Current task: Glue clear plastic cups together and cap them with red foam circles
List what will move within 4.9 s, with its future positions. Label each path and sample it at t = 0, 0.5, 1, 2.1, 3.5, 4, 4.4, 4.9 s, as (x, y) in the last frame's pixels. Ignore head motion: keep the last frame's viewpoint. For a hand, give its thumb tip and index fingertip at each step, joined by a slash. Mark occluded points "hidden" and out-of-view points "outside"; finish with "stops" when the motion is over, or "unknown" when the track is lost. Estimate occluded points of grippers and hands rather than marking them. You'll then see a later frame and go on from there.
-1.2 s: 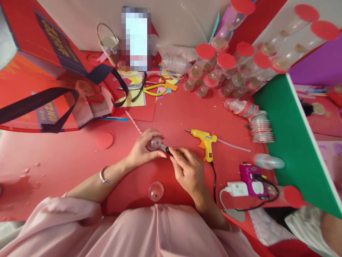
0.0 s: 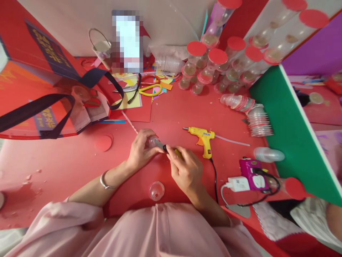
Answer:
left hand: (165, 152)/(156, 135) (164, 152)/(157, 135) (164, 151)/(158, 135) (162, 154)/(153, 139) (162, 156)/(161, 137) (161, 153)/(158, 134) (159, 151)/(156, 137) (158, 154)/(156, 136)
right hand: (172, 156)/(167, 147) (172, 156)/(167, 147) (176, 154)/(169, 146) (180, 154)/(168, 147) (176, 154)/(169, 147) (175, 154)/(169, 147) (171, 157)/(166, 148) (170, 158)/(165, 149)

